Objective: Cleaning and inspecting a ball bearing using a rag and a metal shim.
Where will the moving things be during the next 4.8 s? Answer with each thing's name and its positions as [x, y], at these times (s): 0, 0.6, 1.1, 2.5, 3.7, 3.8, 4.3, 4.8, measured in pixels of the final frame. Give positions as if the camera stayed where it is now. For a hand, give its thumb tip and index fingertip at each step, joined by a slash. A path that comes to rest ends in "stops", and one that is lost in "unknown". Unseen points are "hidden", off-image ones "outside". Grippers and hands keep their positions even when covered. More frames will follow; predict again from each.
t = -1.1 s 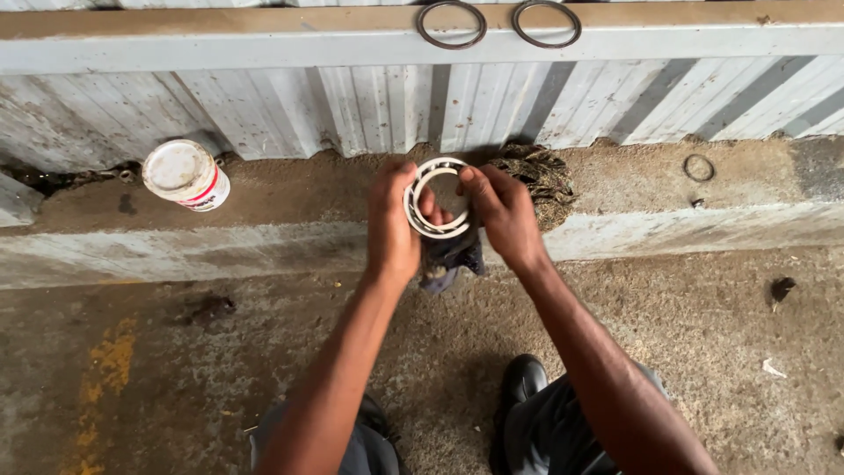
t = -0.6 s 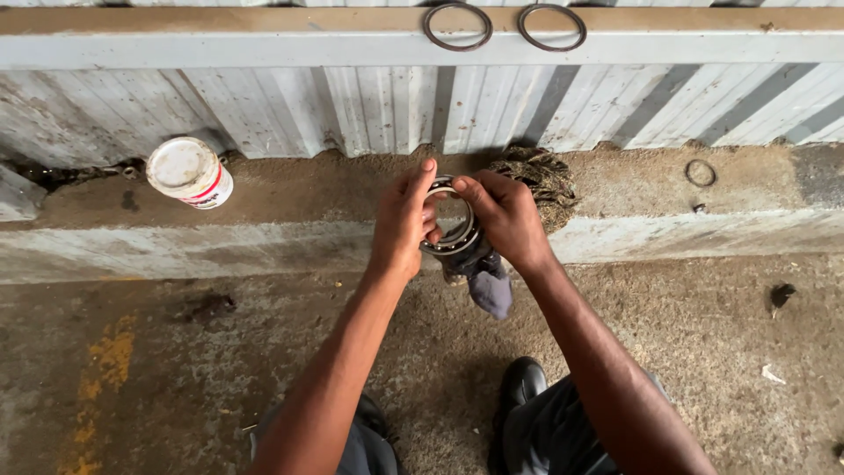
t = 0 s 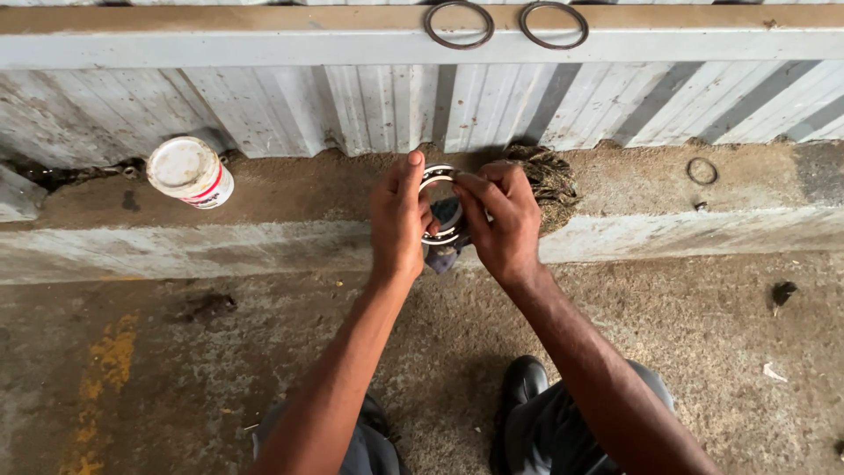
dark blue-grey rag: [447, 243] [462, 258] [453, 264] [467, 254] [466, 258] [460, 262] [450, 276] [467, 271]
left hand: [415, 157]/[428, 182] [426, 167]/[424, 200] [423, 167]/[421, 199] [415, 167]/[422, 192] [412, 165]/[420, 189] [407, 164]/[417, 189] [416, 167]/[436, 189] [429, 163]/[435, 198]
right hand: [461, 189]/[466, 177] [453, 195]/[455, 182] [466, 190]/[466, 179] [463, 186]/[465, 179] [461, 182]/[467, 188] [463, 182]/[464, 183] [476, 187]/[469, 198] [464, 186]/[476, 183]

